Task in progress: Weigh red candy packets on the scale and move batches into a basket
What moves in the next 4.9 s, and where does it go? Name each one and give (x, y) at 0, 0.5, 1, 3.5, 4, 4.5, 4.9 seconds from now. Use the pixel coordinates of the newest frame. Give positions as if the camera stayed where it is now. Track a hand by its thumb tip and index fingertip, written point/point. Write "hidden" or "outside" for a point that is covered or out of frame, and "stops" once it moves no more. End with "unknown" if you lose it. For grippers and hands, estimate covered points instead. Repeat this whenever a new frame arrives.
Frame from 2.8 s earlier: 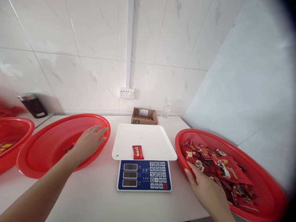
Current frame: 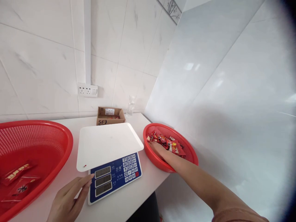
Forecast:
red candy packet with white edges: hidden hidden (116, 146) (107, 154) stops
left hand: (90, 186)/(92, 178) (88, 186)/(91, 178) (85, 181)/(90, 175) (88, 182)/(92, 175) (89, 184)/(93, 178) (89, 183)/(94, 176) (91, 184)/(94, 177)
right hand: (148, 143)/(146, 143) (161, 132)/(162, 130) (119, 140)/(122, 136) (150, 149)/(147, 142) unknown

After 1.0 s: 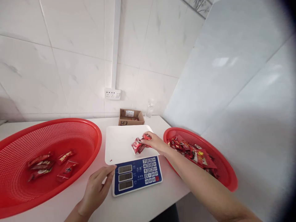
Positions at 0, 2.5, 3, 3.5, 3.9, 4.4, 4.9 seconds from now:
red candy packet with white edges: (137, 146) (129, 153) stops
red candy packet with yellow lettering: hidden hidden hidden hidden hidden (169, 138) (124, 170)
red candy packet with round white logo: hidden hidden hidden hidden hidden (163, 145) (119, 188)
left hand: (112, 172)/(116, 169) (116, 174)/(118, 169) (115, 176)/(119, 172) (115, 176)/(119, 170) (117, 176)/(119, 171) (119, 176)/(122, 170) (120, 173)/(127, 174)
right hand: (141, 141)/(143, 137) (171, 154)/(167, 146) unknown

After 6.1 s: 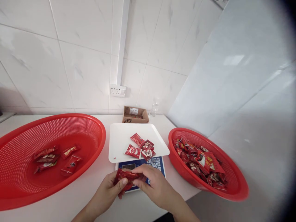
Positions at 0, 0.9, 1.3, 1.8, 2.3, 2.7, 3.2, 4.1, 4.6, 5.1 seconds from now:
red candy packet with yellow lettering: (129, 175) (138, 144) stops
red candy packet with round white logo: (122, 189) (126, 178) (128, 182) (130, 182) (131, 181) (154, 141) (150, 143) stops
left hand: (128, 177)/(133, 178) (128, 178)/(127, 173) (132, 187)/(131, 178) (127, 180)/(125, 188) (128, 182)/(126, 187) (127, 179)/(128, 181) (127, 178)/(127, 181) (108, 165)/(109, 171) (112, 167)/(113, 171) (112, 169)/(115, 172)
right hand: (134, 182)/(129, 176) (147, 146)/(142, 144) (134, 184)/(134, 186) (135, 184)/(137, 187) (137, 179)/(139, 184) (158, 144)/(158, 146) (155, 145)/(151, 144) (170, 158)/(166, 155) (167, 162)/(164, 159) (138, 161)/(138, 158)

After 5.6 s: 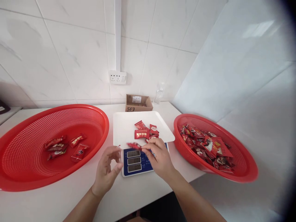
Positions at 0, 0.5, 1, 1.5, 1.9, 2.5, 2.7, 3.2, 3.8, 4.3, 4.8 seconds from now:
red candy packet with white edges: (135, 146) (124, 162) (120, 159) (118, 158) (114, 154) (114, 154) (117, 148) (116, 153) (115, 156) (133, 171) (149, 181)
left hand: (122, 163)/(120, 150) (125, 161)/(127, 160) (119, 155)/(121, 156) (118, 154)/(120, 155) (110, 150)/(113, 148) (108, 147)/(113, 148) (112, 147)/(115, 142) (114, 151)/(117, 145) (118, 156)/(118, 150) (139, 181)/(139, 159) (152, 195)/(152, 168)
right hand: (144, 148)/(142, 150) (146, 144)/(143, 137) (140, 139)/(140, 131) (148, 133)/(145, 128) (169, 138)/(167, 132) (182, 141)/(180, 135) (182, 141)/(180, 135) (182, 141)/(181, 135) (182, 142)/(180, 136) (150, 180)/(146, 167) (147, 183)/(158, 187)

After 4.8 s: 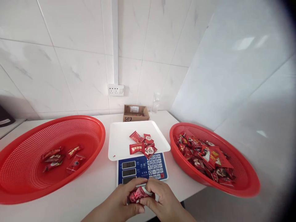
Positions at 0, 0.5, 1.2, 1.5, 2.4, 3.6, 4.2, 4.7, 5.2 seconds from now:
red plastic mesh basket: (51, 157) (51, 157) (52, 134) (52, 140) (49, 145) stops
red candy packet with white edges: (140, 194) (193, 147) hidden hidden hidden hidden hidden hidden hidden
plain red candy packet: (136, 137) (136, 137) (136, 137) (136, 137) (136, 137) (136, 137) (136, 137) (131, 134) (131, 135)
dark red candy packet with large white label: (149, 150) (149, 150) (149, 150) (149, 150) hidden (145, 145) hidden hidden hidden
left hand: (145, 211)/(146, 180) (99, 177)/(99, 162) (75, 145)/(76, 139) (74, 153)/(76, 147) (161, 158)/(156, 141) (154, 149)/(151, 138) (154, 137)/(148, 132) (151, 144)/(144, 132) (149, 146)/(143, 136)
right hand: (139, 196)/(150, 201) (195, 150)/(195, 151) (179, 155)/(178, 147) (178, 155)/(177, 148) stops

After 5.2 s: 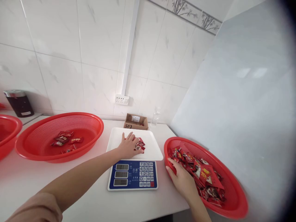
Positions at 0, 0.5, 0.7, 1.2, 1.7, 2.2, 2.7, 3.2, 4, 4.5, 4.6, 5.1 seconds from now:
dark red candy packet with large white label: hidden (138, 149) (138, 149) (138, 149) (138, 149) (138, 149) (138, 149) (137, 153) (135, 156) stops
left hand: (144, 152)/(140, 142) (102, 170)/(105, 165) (97, 164)/(98, 158) (100, 165)/(102, 158) (97, 160)/(97, 154) (94, 161)/(91, 157) (95, 160)/(93, 155) (109, 154)/(110, 151) (128, 153)/(128, 155) (127, 155)/(131, 155) (127, 155)/(132, 154) (131, 145)/(133, 139)
right hand: (169, 166)/(168, 160) (167, 165)/(169, 155) (166, 164)/(169, 155) (164, 163)/(168, 157) (168, 165)/(171, 157) (166, 167)/(167, 158) (147, 160)/(145, 149) (140, 152)/(137, 152) (140, 147)/(137, 149) (135, 157)/(134, 152) (135, 157)/(134, 153) (139, 139)/(138, 135)

